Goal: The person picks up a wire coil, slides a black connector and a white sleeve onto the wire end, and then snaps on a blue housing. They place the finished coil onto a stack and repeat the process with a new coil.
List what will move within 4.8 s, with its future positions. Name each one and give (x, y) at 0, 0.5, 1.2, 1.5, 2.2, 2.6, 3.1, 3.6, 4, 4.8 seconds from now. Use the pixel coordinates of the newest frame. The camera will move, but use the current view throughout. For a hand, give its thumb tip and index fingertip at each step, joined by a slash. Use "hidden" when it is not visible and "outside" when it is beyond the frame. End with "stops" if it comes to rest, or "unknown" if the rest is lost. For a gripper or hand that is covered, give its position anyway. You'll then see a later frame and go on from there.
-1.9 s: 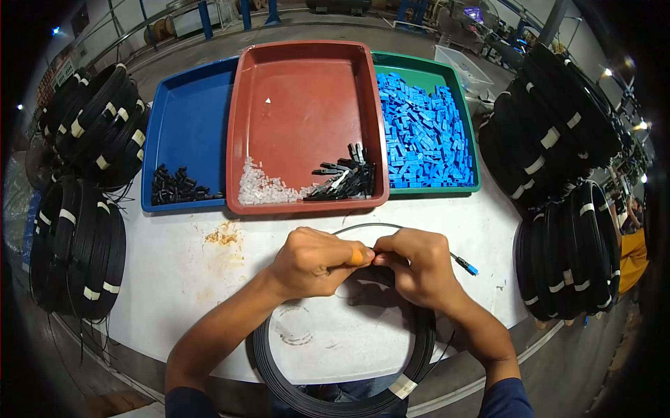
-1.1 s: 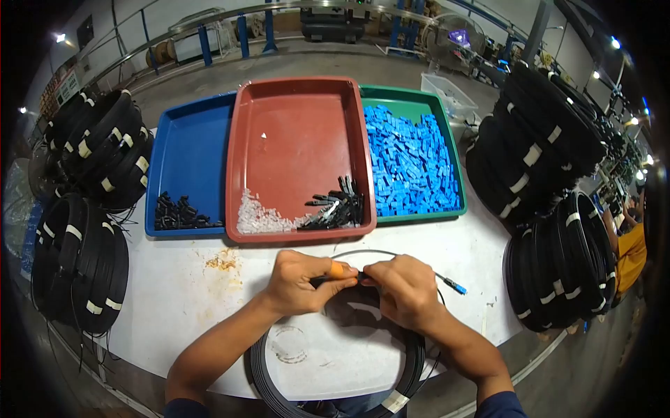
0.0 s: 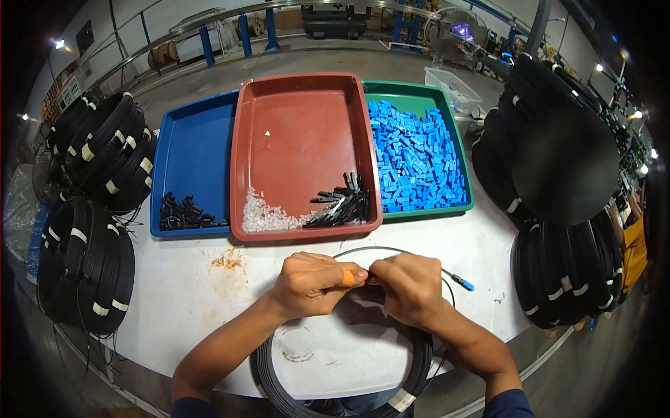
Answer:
black wire coil with blue connectors: (343, 353) (343, 357) (343, 356) (343, 357) (343, 348) (343, 351) (342, 348) (344, 346) (339, 342) (335, 341)
blue connector housing: hidden hidden (361, 274) hidden hidden hidden hidden hidden (292, 284) (282, 292)
left hand: (355, 282)/(360, 277) (355, 284)/(361, 279) (358, 280)/(356, 270) (358, 286)/(356, 286) (353, 279)/(351, 277) (354, 276)/(349, 282) (353, 265)/(352, 269) (302, 273)/(299, 267) (283, 292)/(289, 279) (277, 336)/(278, 288)
right hand: (381, 274)/(376, 267) (377, 275)/(376, 270) (390, 279)/(381, 264) (380, 281)/(373, 270) (373, 273)/(369, 264) (370, 271)/(369, 264) (370, 259)/(373, 256) (449, 292)/(448, 283) (430, 358)/(434, 336) (413, 382)/(446, 339)

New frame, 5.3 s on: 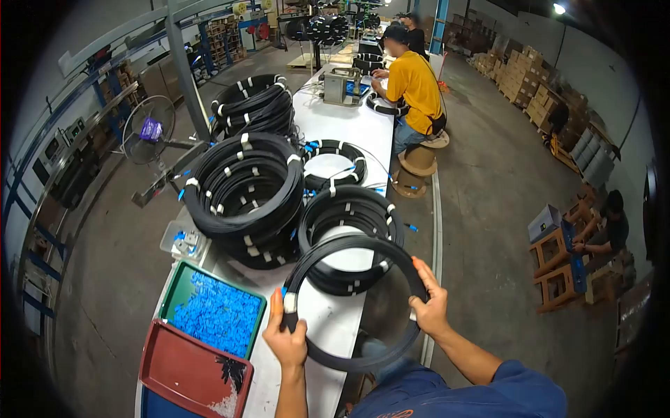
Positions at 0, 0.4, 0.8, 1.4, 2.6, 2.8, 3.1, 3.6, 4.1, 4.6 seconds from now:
black wire coil with blue connectors: (354, 302) (360, 237) (353, 235) (351, 238) (342, 238) stops
blue connector housing: (284, 292) (307, 211) (304, 210) (298, 212) hidden hidden hidden hidden hidden hidden
left hand: (300, 321)/(278, 290) (317, 236)/(303, 211) (314, 231)/(298, 212) (317, 230)/(292, 223) (286, 309)/(268, 308) (287, 406)/(279, 403) outside unknown
right hand: (415, 299)/(414, 260) (409, 229)/(407, 197) (399, 220)/(393, 192) (394, 214)/(388, 189) (321, 261)/(310, 253) (294, 366)/(291, 366) outside outside unknown

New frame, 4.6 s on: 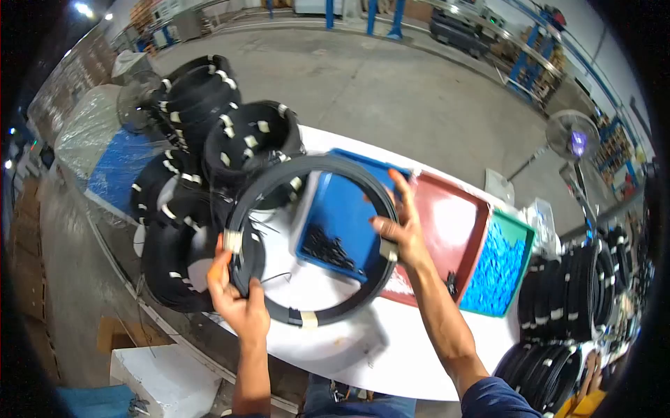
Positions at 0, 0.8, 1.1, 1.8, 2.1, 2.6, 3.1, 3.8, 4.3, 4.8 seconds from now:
black taped wire coil: (312, 240) (389, 372) (392, 373) (390, 374) (390, 372) (392, 389) (387, 383) (386, 371) stops
left hand: (253, 283)/(225, 251) (355, 366)/(362, 362) (364, 358)/(374, 358) (351, 391)/(325, 368) (358, 379)/(347, 364) (351, 378)/(367, 364) (381, 342)/(417, 328) (354, 344)/(363, 335) (331, 245)/(332, 239) (324, 237)/(326, 231)
right hand: (373, 221)/(389, 175) (422, 390)/(445, 375) (418, 396)/(440, 382) (358, 353)/(357, 341) (345, 335)/(343, 333) (454, 301)/(441, 284) (511, 342)/(527, 327) (387, 319)/(385, 313) stops

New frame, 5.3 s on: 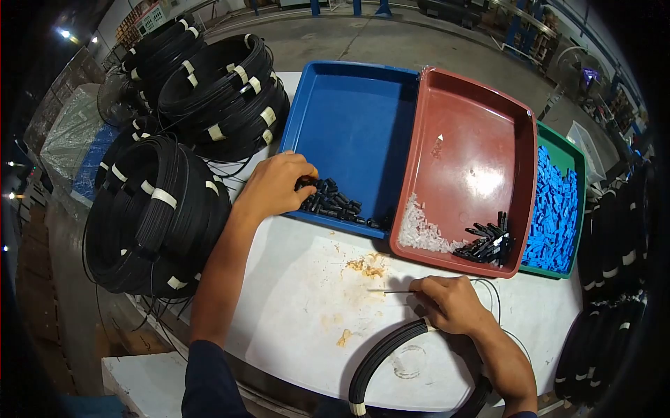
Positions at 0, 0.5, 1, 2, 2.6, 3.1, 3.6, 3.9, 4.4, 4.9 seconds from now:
black taped wire coil: (421, 382) (421, 382) (419, 382) (426, 382) (443, 378) (441, 379) (440, 381) (441, 383) (441, 379) (446, 374)
small black connector boot: (307, 169) (308, 170) (361, 202) (472, 276) (467, 291) (470, 298) (474, 298) (478, 309) hidden hidden
left hand: (305, 185)/(312, 177) (302, 167)/(305, 157) (305, 182)/(304, 174) (470, 284)/(474, 271) (463, 296)/(468, 286) (464, 303)/(471, 293) (464, 299)/(468, 295) (466, 307)/(471, 302) (500, 256)/(502, 241) (510, 234)/(506, 222)
right hand: (418, 304)/(414, 289) (418, 305)/(415, 290) (419, 309)/(414, 290) (499, 282)/(499, 274) (495, 301)/(495, 300) (489, 305)/(491, 301) (489, 305)/(491, 301) (478, 314)/(480, 306) (476, 314)/(477, 308) (479, 311)/(484, 301)

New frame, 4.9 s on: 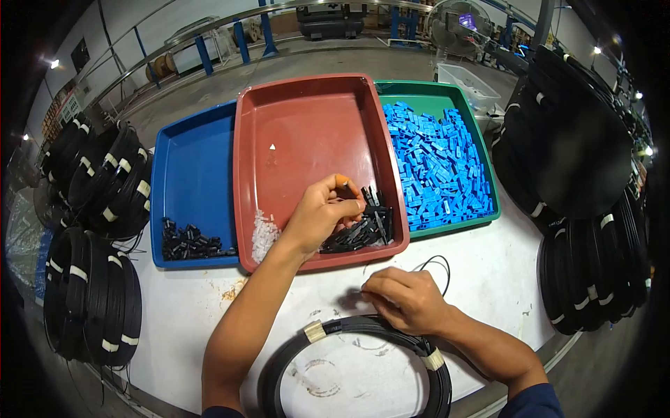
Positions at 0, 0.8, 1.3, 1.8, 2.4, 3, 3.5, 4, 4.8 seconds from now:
black taped wire coil: (355, 382) (352, 400) stops
black connector body: (358, 211) (334, 289) (337, 288) (346, 305) (347, 313) (337, 306) (330, 307) (328, 306) (344, 311)
left hand: (364, 204)/(357, 194) (341, 300)/(340, 275) (344, 299)/(333, 281) (339, 304)/(332, 297) (344, 306)/(333, 303) (350, 315)/(337, 285) (348, 312)/(335, 290) (346, 310)/(333, 305) (352, 314)/(347, 304)
right hand: (368, 302)/(364, 289) (370, 307)/(360, 300) (372, 305)/(363, 300) (373, 304)/(369, 300) (371, 309)/(363, 301) (371, 304)/(363, 298) (370, 309)/(361, 303) (375, 310)/(371, 301) (374, 307)/(369, 303)

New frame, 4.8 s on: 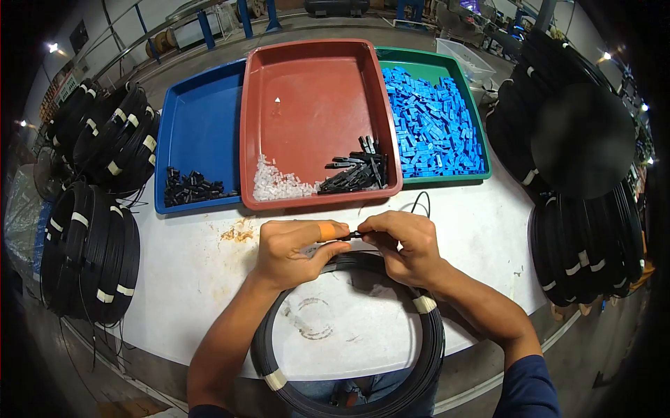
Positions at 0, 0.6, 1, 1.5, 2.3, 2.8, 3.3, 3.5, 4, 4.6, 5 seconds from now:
black taped wire coil: (348, 334) (346, 335) (346, 336) (346, 337) (344, 339) (348, 342) (348, 340) (347, 333) (345, 317) stops
small black connector boot: (356, 235) (357, 242) (360, 238) (361, 240) (362, 239) (362, 216) (345, 229) (339, 234) (350, 234) (362, 234) (362, 234)
black connector body: (339, 238) hidden hidden hidden hidden (350, 214) (325, 224) (326, 236) (348, 235) stops
left hand: (347, 243)/(343, 230) (349, 251)/(346, 242) (348, 248)/(344, 240) (347, 250)/(345, 240) (351, 249)/(349, 243) (328, 298)/(321, 236) (365, 260)/(390, 232) (347, 245)/(357, 221) (270, 177)/(274, 169) (274, 164)/(279, 159) (279, 172)/(280, 168)
right hand: (368, 237)/(364, 230) (376, 244)/(368, 235) (368, 244)/(366, 235) (366, 245)/(364, 234) (363, 243)/(359, 233) (395, 224)/(366, 212) (370, 232)/(333, 214) (385, 235)/(347, 231) (381, 244)/(346, 222) (383, 241)/(359, 222) (382, 238)/(359, 224)

